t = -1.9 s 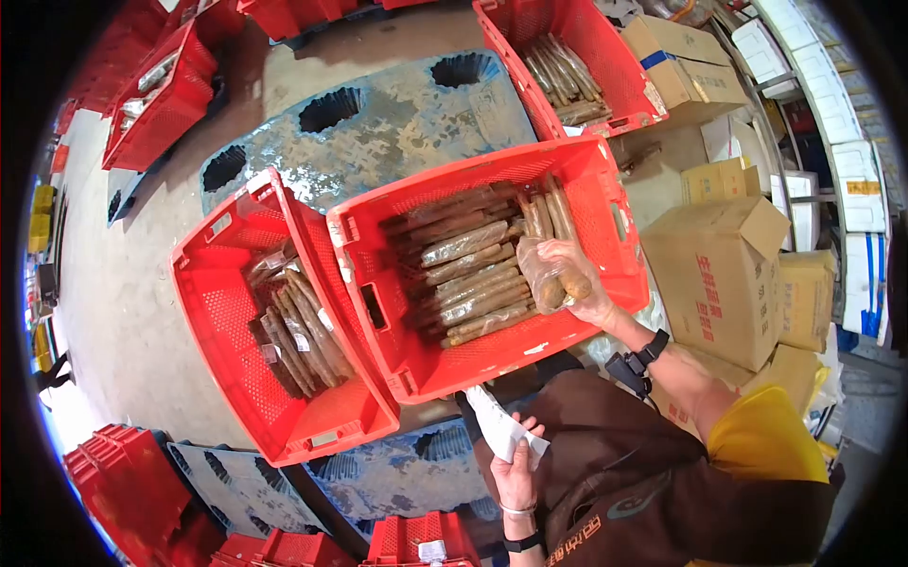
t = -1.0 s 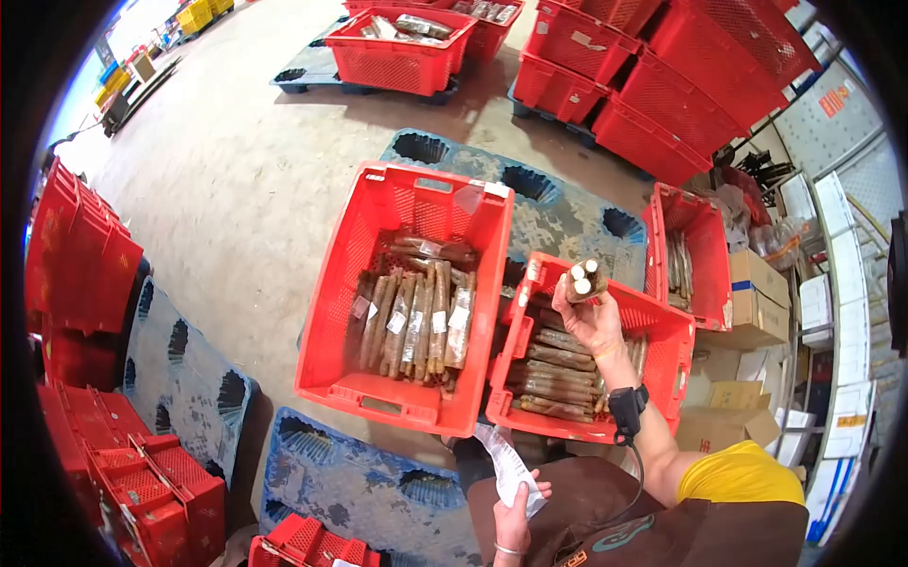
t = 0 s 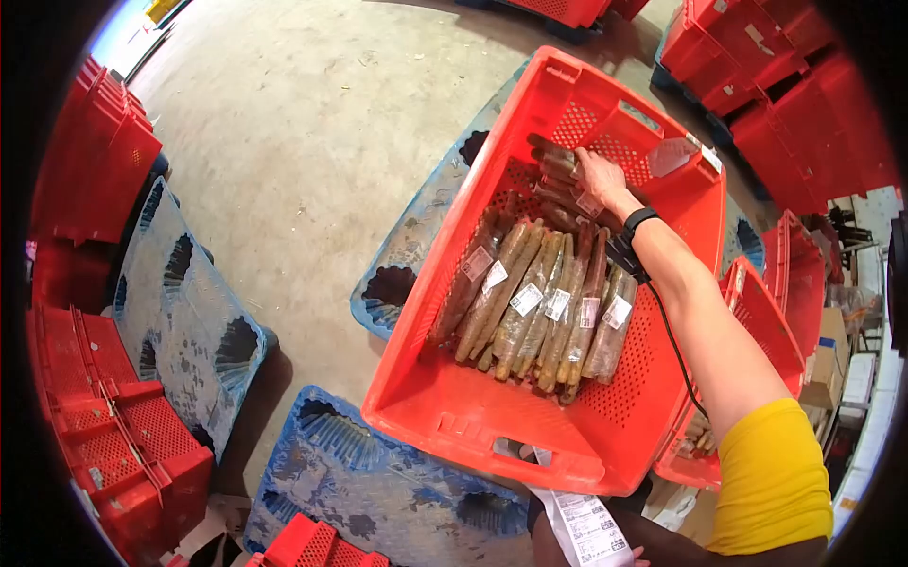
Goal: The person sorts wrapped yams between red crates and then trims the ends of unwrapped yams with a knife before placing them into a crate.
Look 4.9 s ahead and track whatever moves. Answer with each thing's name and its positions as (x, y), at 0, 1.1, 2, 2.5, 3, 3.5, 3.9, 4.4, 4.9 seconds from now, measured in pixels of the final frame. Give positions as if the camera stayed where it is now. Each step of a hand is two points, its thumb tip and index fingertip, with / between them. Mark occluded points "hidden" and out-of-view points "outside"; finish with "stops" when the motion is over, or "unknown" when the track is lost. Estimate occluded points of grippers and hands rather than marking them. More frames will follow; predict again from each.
strip of white labels: (587, 529) (710, 516) (737, 511) (730, 509) (740, 504) (749, 508) (762, 517) (749, 529) (738, 532)
wrapped pack of yams: (575, 176) (594, 208) stops
wrapped pack of yams: (742, 405) (742, 405) (742, 405) (742, 407) (739, 409) (767, 419) (818, 435) (794, 428) (782, 436)
left hand: outside/(630, 551) (722, 542)/(719, 535) (746, 536)/(743, 533) (743, 531)/(735, 527) (750, 522)/(747, 518) (757, 524)/(748, 520) (767, 532)/(760, 523) (754, 547)/(750, 535) (745, 551)/(742, 538)
right hand: (581, 179)/(580, 158) (740, 533)/(735, 520) (745, 425)/(750, 413) (745, 411)/(752, 408) (739, 407)/(747, 408) (767, 425)/(773, 413) (815, 439)/(835, 414) (795, 444)/(806, 416) (791, 453)/(796, 422)

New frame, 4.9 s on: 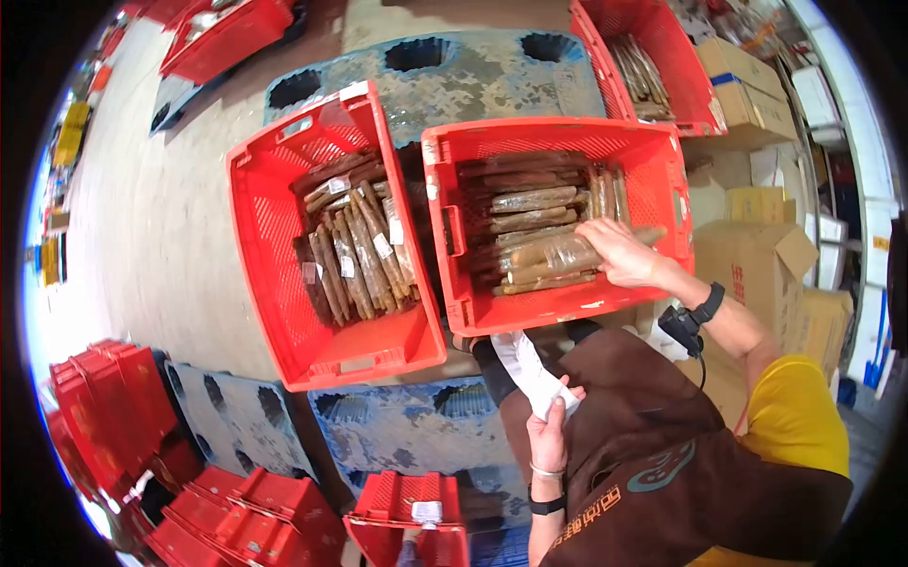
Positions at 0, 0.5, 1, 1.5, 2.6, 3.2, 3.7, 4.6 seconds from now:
strip of white labels: (536, 377) (513, 383) (468, 393) (412, 407) (551, 337) (581, 350) (573, 353) (579, 368)
wrapped pack of yams: (575, 252) (542, 198) (451, 219) (342, 272) (358, 254) stops
wrapped pack of yams: (601, 215) (601, 215) (601, 215) (601, 215) (601, 215) (601, 215) (599, 215) (632, 189)
left hand: (561, 399)/(562, 380) (541, 397)/(543, 376) (498, 412)/(504, 390) (430, 428)/(438, 413) (579, 362)/(586, 354) (600, 379)/(607, 371) (599, 375)/(600, 366) (596, 394)/(593, 372)
right hand: (608, 263)/(580, 231) (564, 164)/(537, 167) (437, 185)/(416, 190) (338, 265)/(339, 263) (590, 357)/(571, 341) (596, 234)/(610, 211) (604, 221)/(609, 223) (624, 226)/(630, 200)

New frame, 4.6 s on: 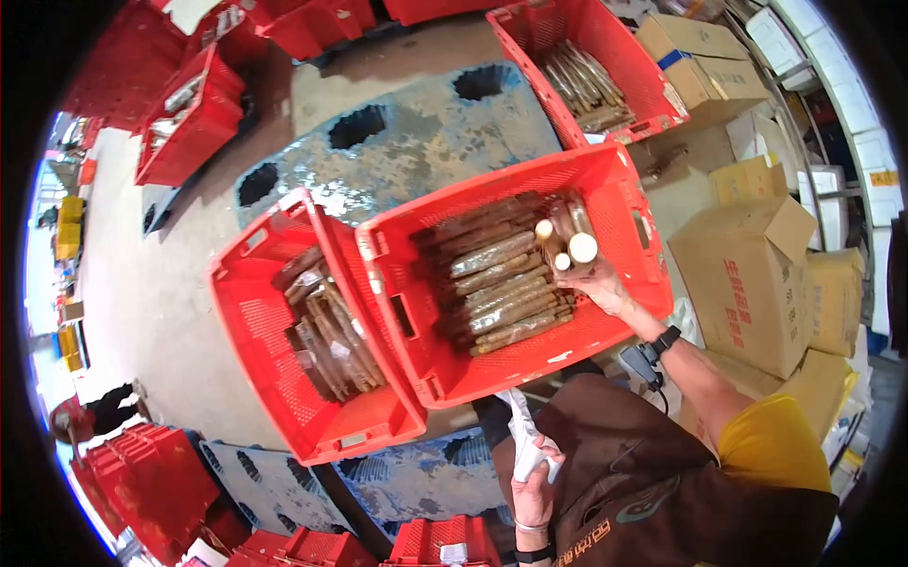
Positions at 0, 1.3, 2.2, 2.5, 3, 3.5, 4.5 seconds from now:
strip of white labels: (526, 439) (602, 422) (704, 285) (698, 354) (713, 513) (810, 438) (827, 334)
wrapped pack of yams: (565, 241) (609, 392) (701, 265) (708, 313) (754, 467) (825, 407) (828, 340)
curved knife: hidden hidden (715, 88) (741, 183) (850, 469) hidden hidden
left hand: (545, 463)/(542, 441) (646, 400)/(598, 377) (728, 274)/(694, 269) (734, 329)/(703, 317) (757, 483)/(743, 479) (824, 427)/(829, 398) (832, 366)/(831, 329)
right hand: (562, 284)/(565, 252) (674, 376)/(655, 327) (715, 95)/(713, 98) (752, 198)/(742, 199) (850, 479)/(850, 463) unknown

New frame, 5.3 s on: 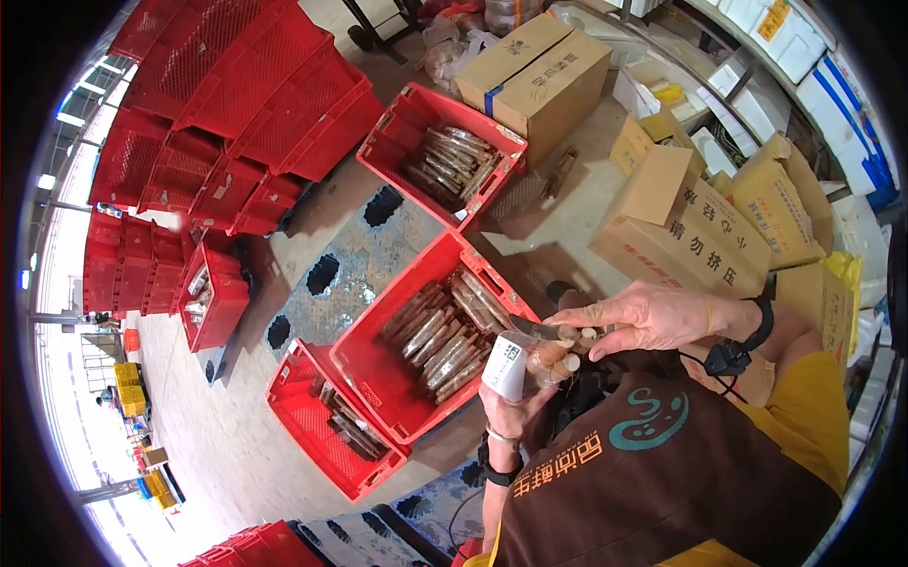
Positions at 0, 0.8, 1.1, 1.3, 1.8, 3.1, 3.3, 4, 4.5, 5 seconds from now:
strip of white labels: (505, 366) (463, 345) (490, 376) (494, 408) (440, 516) (380, 504) (373, 494) (448, 433) (450, 428) (445, 435)
wrapped pack of yams: (556, 356) (461, 335) (487, 368) (486, 402) (427, 495) (354, 429) stops
curved knife: (559, 330) (524, 93) hidden hidden hidden hidden hidden hidden hidden hidden
left hand: (555, 381)/(529, 345) (457, 337)/(458, 337) (456, 388)/(462, 375) (460, 428)/(466, 412) (428, 512)/(430, 498) (384, 508)/(384, 501) (387, 496)/(390, 490) (459, 439)/(467, 431) (458, 432)/(463, 422) (456, 440)/(461, 429)
right hand: (597, 357)/(550, 310) (526, 102)/(532, 103) (488, 172)/(488, 174) (442, 340)/(450, 348) (428, 499)/(431, 490) (353, 484)/(354, 483) (376, 498)/(371, 498) (425, 340)/(411, 342) (427, 344)/(416, 331) (428, 356)/(421, 339)

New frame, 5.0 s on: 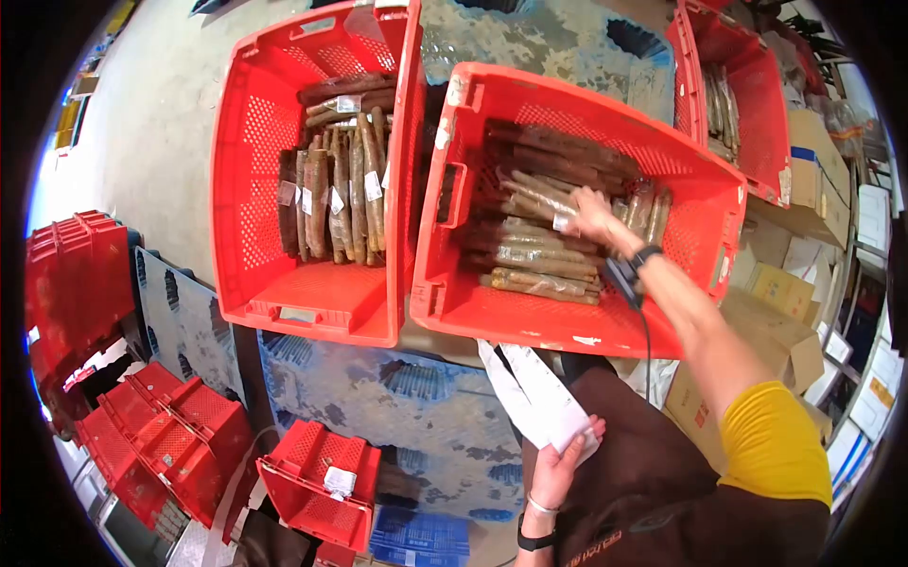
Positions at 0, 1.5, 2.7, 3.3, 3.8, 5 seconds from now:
strip of white labels: (548, 401) (412, 446) (330, 411) (491, 404) (562, 394) (565, 386)
wrapped pack of yams: (556, 207) (411, 247) (345, 196) stops
wrapped pack of yams: (640, 210) (640, 210) (640, 210) (640, 210) (640, 210) (621, 210)
left hand: (587, 439)/(592, 419) (422, 462)/(432, 439) (337, 431)/(353, 411) (527, 451)/(542, 442) (586, 435)/(595, 431) (596, 418)/(603, 414)
right hand: (564, 232)/(571, 200) (401, 207)/(357, 219) (295, 367)/(291, 348) (536, 412)/(523, 408) (625, 246)/(638, 231) (609, 223)/(630, 202)

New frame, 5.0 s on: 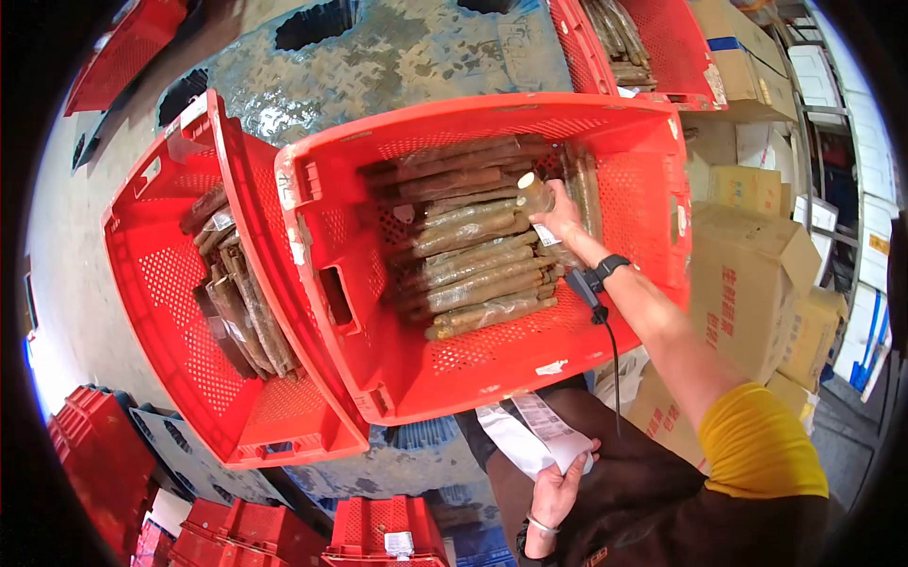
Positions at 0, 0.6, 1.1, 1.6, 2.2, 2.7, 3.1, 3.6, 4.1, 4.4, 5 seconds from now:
strip of white labels: (542, 434) (522, 467) (487, 483) (423, 483) (383, 478) (387, 496) (463, 477) (547, 440) (557, 437) (553, 429) (551, 424)
wrapped pack of yams: (539, 207) (597, 295) (536, 317) (193, 274) (210, 227) (212, 240) stops
wrapped pack of yams: (585, 191) (585, 191) (585, 191) (585, 191) (585, 191) (585, 191) (585, 191) (585, 191) (585, 191) (585, 191) (565, 206)
left hand: (583, 457)/(591, 444) (550, 480)/(558, 460) (523, 501)/(535, 482) (459, 512)/(469, 494) (404, 501)/(414, 485) (408, 525)/(415, 502) (509, 503)/(515, 485) (579, 457)/(585, 442) (588, 469)/(594, 454) (587, 460)/(592, 445) (581, 448)/(585, 433)
right hand: (533, 220)/(548, 186) (666, 237)/(629, 224) (582, 269)/(535, 267) (193, 245)/(209, 235) (211, 210)/(239, 202) (331, 506)/(315, 490) (514, 506)/(478, 486) (592, 454)/(570, 433) (596, 217)/(595, 204) (575, 229)/(583, 199) (565, 210)/(588, 200)

